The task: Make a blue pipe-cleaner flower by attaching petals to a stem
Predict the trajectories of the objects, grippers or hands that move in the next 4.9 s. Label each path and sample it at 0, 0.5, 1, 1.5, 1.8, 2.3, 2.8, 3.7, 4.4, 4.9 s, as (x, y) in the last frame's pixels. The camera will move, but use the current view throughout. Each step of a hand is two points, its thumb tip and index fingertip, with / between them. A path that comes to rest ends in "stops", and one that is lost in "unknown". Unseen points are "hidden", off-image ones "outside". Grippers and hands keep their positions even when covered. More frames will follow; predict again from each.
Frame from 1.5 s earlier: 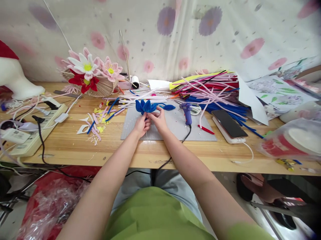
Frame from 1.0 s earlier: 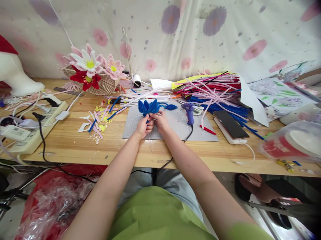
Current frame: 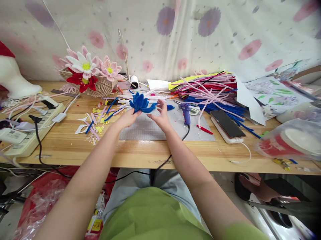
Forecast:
blue pipe-cleaner flower: (141, 104) (145, 112) (145, 114) (146, 114) (147, 115) (146, 115) (144, 116) (144, 116) (147, 117) (147, 117)
left hand: (142, 112)/(137, 115) (139, 117)/(135, 113) (139, 118)/(139, 112) (138, 117)/(137, 112) (140, 116)/(138, 112) (140, 116)/(138, 112) (137, 117)/(137, 112) (137, 118)/(136, 113) (140, 115)/(140, 114) (140, 117)/(140, 115)
right hand: (147, 114)/(157, 101) (141, 124)/(142, 117) (143, 122)/(141, 115) (141, 122)/(141, 116) (143, 120)/(142, 115) (144, 120)/(143, 115) (142, 122)/(141, 118) (142, 122)/(141, 117) (143, 118)/(143, 116) (143, 119)/(144, 117)

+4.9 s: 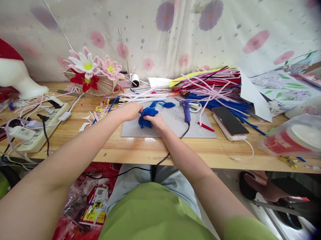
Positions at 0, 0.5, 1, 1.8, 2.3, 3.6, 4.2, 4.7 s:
blue pipe-cleaner flower: (147, 115) (146, 115) (132, 101) (137, 110) (134, 105) (130, 106) (125, 105) (117, 111)
blue pipe-cleaner petal: (169, 105) (169, 105) (169, 105) (169, 105) (169, 105) (170, 104) (162, 102) (139, 115)
left hand: (140, 115)/(141, 113) (138, 115)/(139, 114) (127, 109)/(128, 106) (138, 116)/(142, 120) (135, 111)/(139, 116) (129, 110)/(132, 113) (128, 110)/(131, 110) (137, 112)/(135, 111)
right hand: (143, 117)/(145, 115) (141, 117)/(142, 115) (157, 105)/(154, 108) (147, 111)/(148, 108) (155, 104)/(155, 105) (162, 109)/(162, 103) (157, 104)/(155, 106) (146, 119)/(148, 115)

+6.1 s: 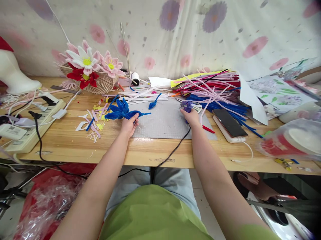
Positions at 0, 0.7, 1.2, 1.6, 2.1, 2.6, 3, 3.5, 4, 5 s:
purple hot glue gun: (187, 106) (164, 115) (162, 115) stops
right hand: (180, 109)/(184, 111) (159, 120)/(162, 122) stops

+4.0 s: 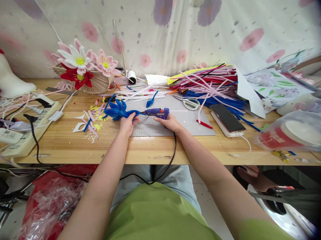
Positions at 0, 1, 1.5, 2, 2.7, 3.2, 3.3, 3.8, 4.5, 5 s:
blue pipe-cleaner flower: (116, 110) (116, 110) (117, 109) (116, 110) (116, 110) (116, 110) (116, 110) (116, 110) (116, 110) (124, 106)
purple hot glue gun: (158, 113) (158, 113) (157, 113) (159, 114) (159, 113) (158, 113) (158, 113) (171, 106) (177, 103) (176, 103)
right hand: (154, 118)/(155, 117) (153, 119)/(153, 116) (153, 119)/(152, 116) (154, 119)/(153, 116) (154, 119)/(154, 115) (154, 120)/(154, 116) (154, 119)/(154, 116) (165, 111)/(166, 113) (172, 107)/(180, 106) (157, 108)/(160, 114)

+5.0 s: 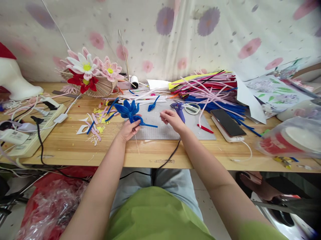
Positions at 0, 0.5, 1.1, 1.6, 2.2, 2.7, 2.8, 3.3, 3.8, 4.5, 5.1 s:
blue pipe-cleaner flower: (127, 110) (136, 112) (135, 110) (131, 110) (134, 111) (134, 112) (134, 112) (134, 112) (135, 111) (134, 106) (142, 109)
blue pipe-cleaner petal: (139, 121) (144, 126) (159, 112) (150, 110) (147, 109) (144, 109) (145, 109) (143, 110) (142, 110) hidden hidden
left hand: (142, 121)/(141, 117) (147, 126)/(147, 123) (134, 114)/(138, 119) (130, 114)/(136, 117) (134, 117)/(140, 118) (135, 118)/(140, 119) (135, 117)/(140, 119) (136, 114)/(140, 121) (141, 116)/(141, 121) (134, 110)/(137, 116) (141, 115)/(142, 120)
right hand: (159, 112)/(162, 118) (144, 125)/(146, 122) (159, 111)/(161, 111) (152, 108)/(155, 109) (144, 115)/(148, 111) (142, 115)/(143, 111) (142, 115)/(143, 112) (142, 115)/(142, 112) (141, 115)/(139, 112) (143, 109)/(152, 97) (144, 117)/(143, 108)

